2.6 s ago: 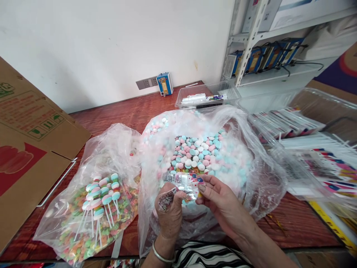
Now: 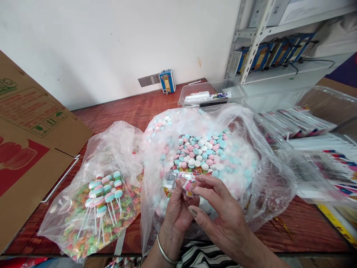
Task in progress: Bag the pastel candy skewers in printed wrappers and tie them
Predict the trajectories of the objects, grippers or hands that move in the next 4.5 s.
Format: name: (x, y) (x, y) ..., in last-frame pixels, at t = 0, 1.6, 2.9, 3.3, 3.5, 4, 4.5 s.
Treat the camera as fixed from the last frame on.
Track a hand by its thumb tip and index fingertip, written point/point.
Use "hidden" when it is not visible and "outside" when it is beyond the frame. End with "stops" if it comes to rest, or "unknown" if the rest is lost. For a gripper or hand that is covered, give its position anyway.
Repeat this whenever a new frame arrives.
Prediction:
printed clear candy wrapper: (185, 187) (104, 210) (130, 191) (131, 191) (132, 191) (144, 182) (148, 177)
left hand: (178, 178)/(183, 182) (89, 212)/(97, 213) (126, 185)/(134, 187) (135, 185)/(138, 188) (137, 186)/(139, 189) (147, 172)/(148, 176) (148, 169)/(154, 168)

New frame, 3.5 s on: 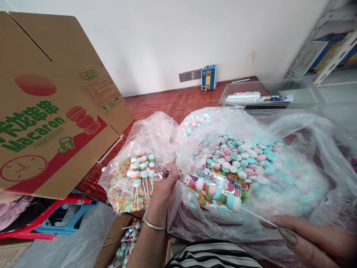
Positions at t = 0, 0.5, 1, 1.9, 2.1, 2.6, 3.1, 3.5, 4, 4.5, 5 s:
printed clear candy wrapper: (172, 173) (180, 169) (183, 166) (193, 165) (192, 167) (201, 166) (200, 168) (207, 167) (210, 164) (205, 172) (208, 170)
pastel candy skewer: hidden (202, 194) (204, 190) (211, 183) (210, 184) (213, 180) (212, 181) (216, 183) (217, 175) (213, 181) (215, 178)
left hand: (178, 171)/(177, 174) (184, 162)/(184, 165) (185, 159)/(189, 160) (195, 161)/(201, 162) (187, 155)/(193, 150) (207, 160)/(213, 161) (199, 155)/(204, 156) (208, 159)/(218, 163) (224, 165)/(226, 165) (208, 155)/(208, 156) (203, 155)/(209, 162)

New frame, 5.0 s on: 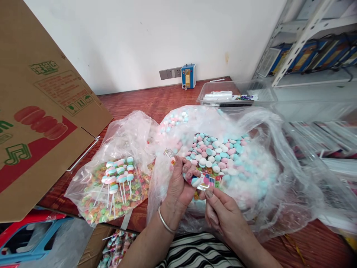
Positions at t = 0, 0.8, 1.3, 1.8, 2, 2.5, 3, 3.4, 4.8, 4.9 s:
printed clear candy wrapper: (183, 168) (183, 163) (187, 164) (186, 160) (188, 164) (190, 164) (187, 167) (186, 168) (186, 164) (185, 165)
pastel candy skewer: (189, 176) (188, 170) (191, 172) (189, 164) (190, 168) (193, 170) (188, 170) (186, 168) (186, 164) (185, 165)
left hand: (177, 154)/(183, 161) (189, 159)/(189, 158) (194, 160)/(194, 159) (202, 164)/(205, 165) (188, 154)/(190, 154) (188, 156)/(193, 160) (187, 151)/(187, 156) (178, 147)/(182, 148) (181, 153)/(183, 155) (178, 153)/(181, 155)
right hand: (207, 191)/(202, 199) (205, 191)/(202, 203) (203, 194)/(201, 206) (207, 185)/(205, 194) (207, 187)/(203, 199) (204, 188)/(205, 200) (205, 192)/(206, 205) (206, 193)/(207, 207) (203, 189)/(201, 199) (203, 190)/(201, 200)

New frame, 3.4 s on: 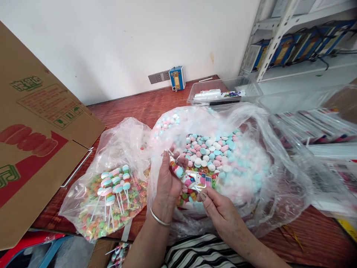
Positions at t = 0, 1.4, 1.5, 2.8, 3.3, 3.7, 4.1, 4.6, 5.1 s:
printed clear candy wrapper: (180, 170) (179, 167) (178, 168) (179, 169) (182, 172) (189, 166) (190, 160) (194, 159) (194, 158)
pastel candy skewer: (180, 170) (179, 167) (178, 168) (181, 171) (183, 174) (189, 168) (191, 163) (194, 162) (193, 160)
left hand: (170, 151)/(174, 151) (174, 157)/(176, 158) (171, 156)/(174, 158) (175, 156)/(178, 156) (179, 154)/(183, 157) (189, 161)/(192, 157) (198, 175)/(195, 160) (197, 171)/(191, 159) (194, 168)/(194, 168)
right hand: (201, 193)/(204, 208) (199, 189)/(197, 201) (198, 191)/(197, 201) (197, 188)/(195, 201) (198, 191)/(195, 190) (197, 178)/(194, 175) (199, 173)/(197, 178) (200, 175)/(197, 182) (197, 177)/(196, 182)

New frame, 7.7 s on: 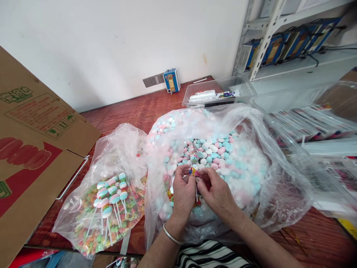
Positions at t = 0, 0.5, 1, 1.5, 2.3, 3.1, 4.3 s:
printed clear candy wrapper: (194, 161) (200, 159) (201, 157) (189, 173) (192, 169) (195, 163) (195, 182)
pastel candy skewer: (194, 163) (200, 161) (200, 161) (189, 173) (192, 169) (196, 166) (197, 187)
left hand: (196, 172)/(191, 167) (202, 175)/(197, 162) (200, 175)/(199, 162) (187, 157)/(187, 156) (209, 179)/(201, 169) (203, 187)/(203, 184) (205, 203)/(207, 196)
right hand: (200, 178)/(198, 175) (205, 175)/(201, 177) (203, 178)/(200, 180) (204, 191)/(202, 188) (205, 188)/(202, 193) (206, 190)/(205, 198) (202, 204)/(207, 212)

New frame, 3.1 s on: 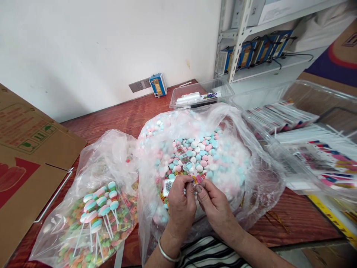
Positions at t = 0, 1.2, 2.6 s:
printed clear candy wrapper: (185, 162) (185, 180) (226, 181)
pastel candy skewer: (186, 165) (187, 184) (222, 183)
left hand: (193, 184)/(193, 181) (196, 198)/(198, 192) (205, 190)/(209, 199)
right hand: (197, 186)/(196, 194) (193, 200)/(199, 207) (258, 237)/(257, 247)

